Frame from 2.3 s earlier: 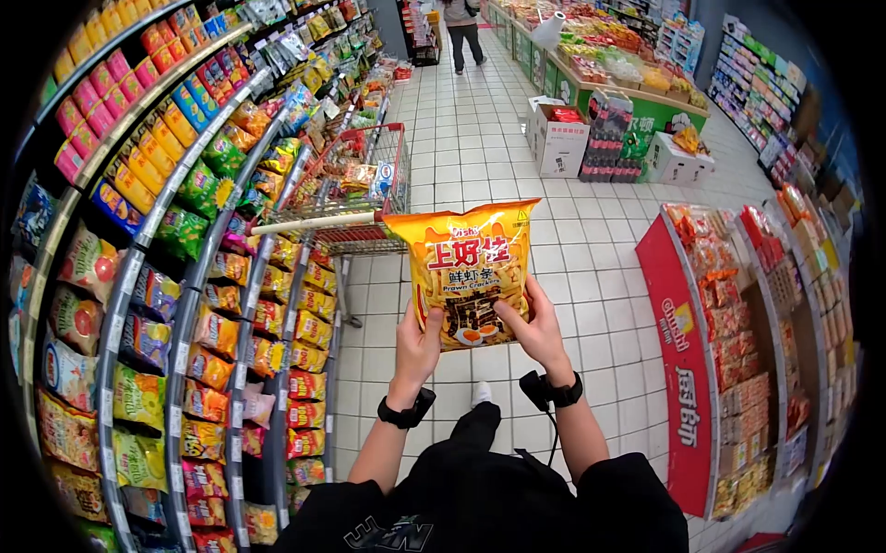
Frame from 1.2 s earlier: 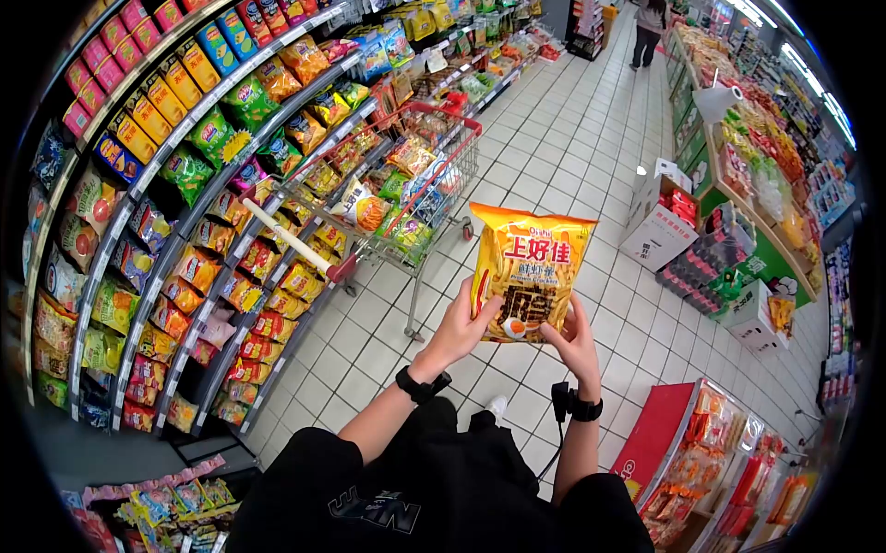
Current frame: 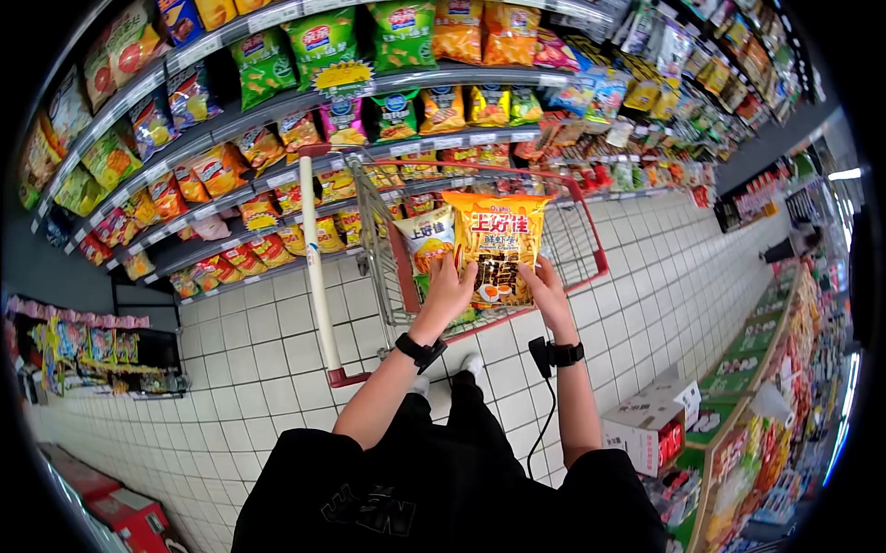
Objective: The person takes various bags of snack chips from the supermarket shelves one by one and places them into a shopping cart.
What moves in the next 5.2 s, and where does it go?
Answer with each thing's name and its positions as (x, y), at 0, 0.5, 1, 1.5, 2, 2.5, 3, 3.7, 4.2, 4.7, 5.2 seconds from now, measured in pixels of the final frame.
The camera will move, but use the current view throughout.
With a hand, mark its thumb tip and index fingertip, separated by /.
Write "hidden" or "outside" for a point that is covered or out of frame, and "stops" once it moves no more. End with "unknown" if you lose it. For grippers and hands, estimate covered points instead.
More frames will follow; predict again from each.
orange-yellow prawn cracker bag with egg picture: (498, 249) (460, 258) (457, 276) (466, 312) (466, 312) (466, 312) (466, 312) hidden hidden hidden hidden
left hand: (476, 262)/(458, 250) (457, 260)/(440, 254) (451, 268)/(449, 275) (452, 233)/(433, 246) (294, 509)/(292, 491) outside (121, 479)/(121, 471) (54, 415)/(54, 408) (38, 391)/(39, 386) (27, 328)/(29, 323) unknown
right hand: (522, 262)/(527, 250) (474, 253)/(477, 255) (470, 278)/(472, 280) (463, 236)/(472, 242) (350, 398)/(340, 388) (237, 492)/(233, 495) (145, 391)/(141, 392) (71, 349)/(69, 350) (32, 347)/(31, 348) (38, 295)/(37, 296) unknown

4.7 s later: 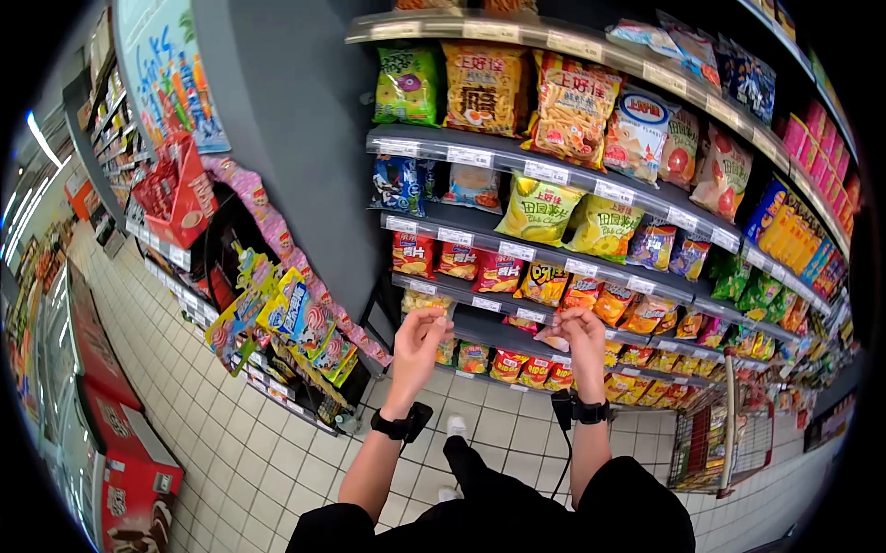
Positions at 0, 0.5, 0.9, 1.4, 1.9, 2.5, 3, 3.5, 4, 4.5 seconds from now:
red and yellow striped prawn cracker bag: (572, 111) (572, 111) (563, 99) (567, 118) (554, 129) (500, 166) (538, 224) (653, 337) (710, 509) outside
left hand: (441, 317)/(442, 310) (555, 126)/(541, 112) (561, 112)/(546, 89) (550, 129)/(539, 101) (528, 133)/(520, 113) (472, 184)/(459, 156) (505, 230)/(511, 219) (629, 348)/(636, 331) (708, 516)/(711, 502) (709, 551)/(708, 543)
right hand: (567, 314)/(563, 313) (613, 151)/(619, 142) (596, 120)/(609, 113) (594, 137)/(604, 127) (583, 145)/(605, 127) (527, 186)/(546, 158) (549, 241)/(574, 227) (674, 377)/(686, 366) (711, 544)/(716, 534) outside

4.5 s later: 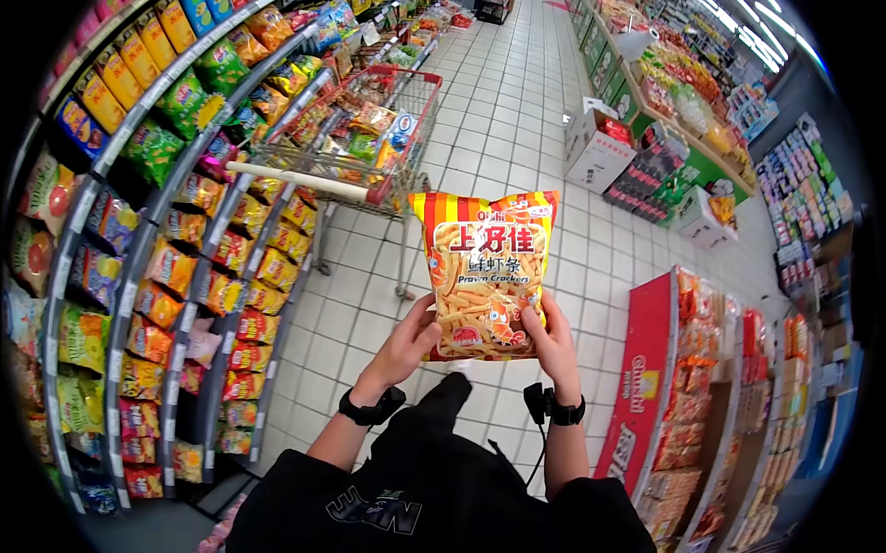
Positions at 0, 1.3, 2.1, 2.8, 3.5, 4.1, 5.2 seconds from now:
red and yellow striped prawn cracker bag: (487, 275) (535, 84) (427, 43) (363, 96) (363, 117) (360, 107) (374, 112)
left hand: (440, 321)/(441, 290) (529, 86)/(526, 98) (419, 48)/(411, 53) (361, 100)/(366, 107) (357, 121)/(364, 129) (360, 103)/(365, 111) (438, 64)/(431, 64)
right hand: (522, 307)/(523, 280) (558, 86)/(547, 90) (445, 36)/(440, 42) (374, 82)/(373, 84) (371, 105)/(372, 107) (371, 97)/(373, 98) (446, 52)/(440, 53)

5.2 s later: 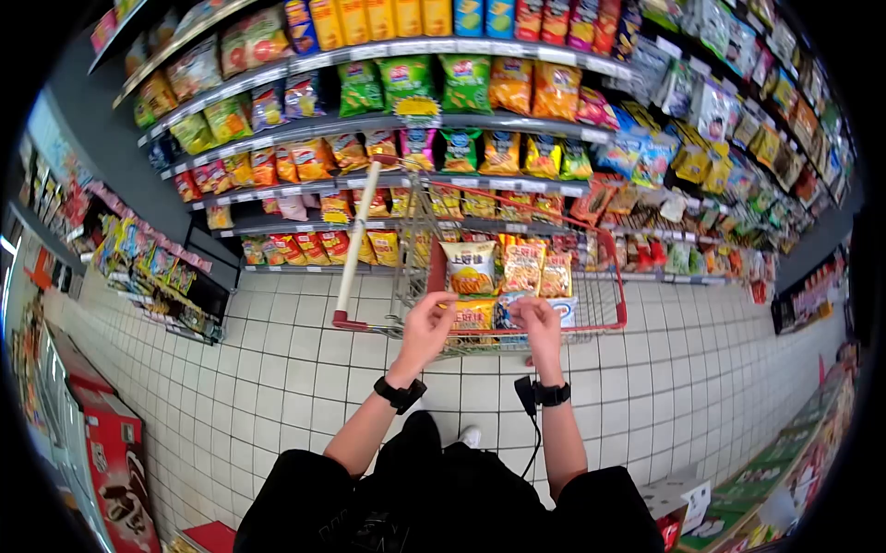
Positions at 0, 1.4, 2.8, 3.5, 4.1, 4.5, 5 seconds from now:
left hand: (454, 305)/(456, 296) (119, 341)/(121, 339) (106, 170)/(108, 168) (127, 106)/(129, 103) (132, 104)/(134, 99) (124, 107)/(126, 102) (115, 125)/(116, 120)
right hand: (524, 305)/(518, 299) (150, 285)/(145, 287) (124, 140)/(125, 140) (135, 101)/(150, 87) (141, 98)/(151, 86) (131, 100)/(144, 90) (122, 117)/(134, 107)

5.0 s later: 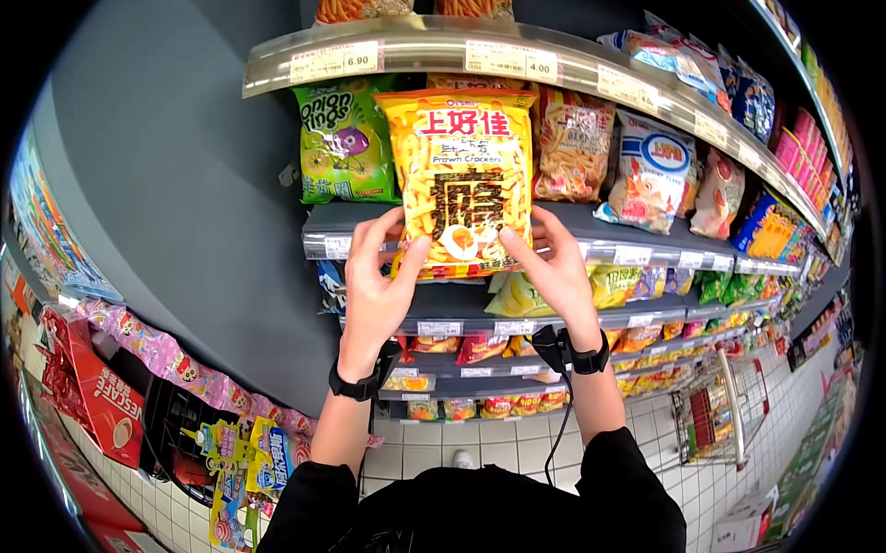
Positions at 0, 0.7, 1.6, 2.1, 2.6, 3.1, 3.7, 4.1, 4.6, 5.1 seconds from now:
orange-yellow prawn cracker bag with egg picture: (461, 182) (499, 297) (719, 443) (754, 508) (776, 481) (792, 458) (802, 411) (787, 380) (756, 370) (744, 376)
left hand: (426, 240)/(408, 210) (445, 359)/(430, 328) (700, 474)/(701, 454) (745, 514)/(749, 502) (768, 483)/(768, 475) (786, 460)/(788, 450) (802, 421)/(799, 412) (789, 391)/(785, 384) (762, 376)/(756, 375) (749, 382)/(743, 381)
right hand: (503, 231)/(523, 206) (522, 366)/(540, 329) (719, 490)/(724, 473) (744, 535)/(746, 529) (772, 501)/(771, 499) (790, 475)/(789, 473) (807, 425)/(806, 421) (795, 390)/(792, 387) (762, 377)/(760, 374) (751, 382)/(750, 381)

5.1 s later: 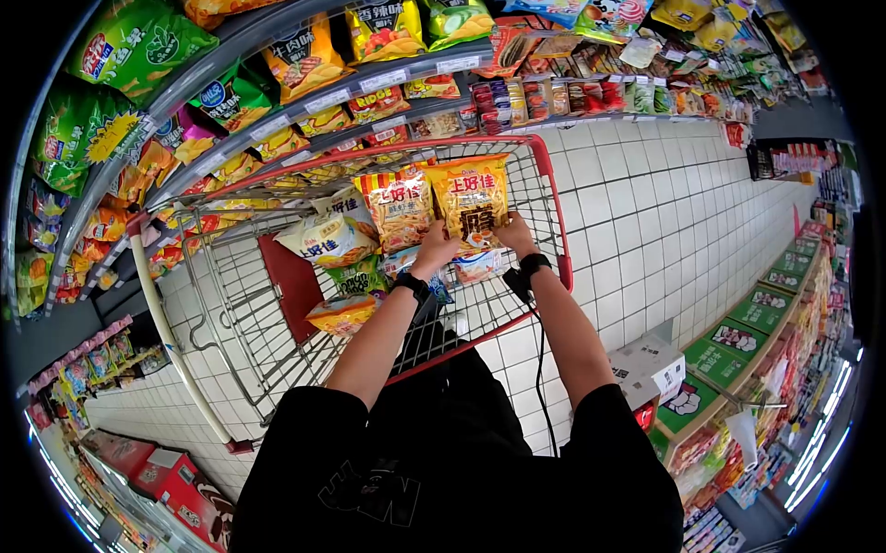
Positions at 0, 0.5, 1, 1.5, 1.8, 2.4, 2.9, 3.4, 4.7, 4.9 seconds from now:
orange-yellow prawn cracker bag with egg picture: (471, 202) (471, 198) (482, 217) stops
left hand: (457, 233)/(450, 220) (465, 232)/(453, 215) (467, 255)/(453, 241) (426, 518)/(428, 498) outside outside outside/(193, 549) (125, 505)/(125, 502) unknown
right hand: (495, 226)/(505, 214) (493, 219)/(509, 206) (509, 232)/(525, 215) (498, 466)/(487, 443) outside outside (172, 540)/(169, 535) (104, 474)/(103, 469) unknown

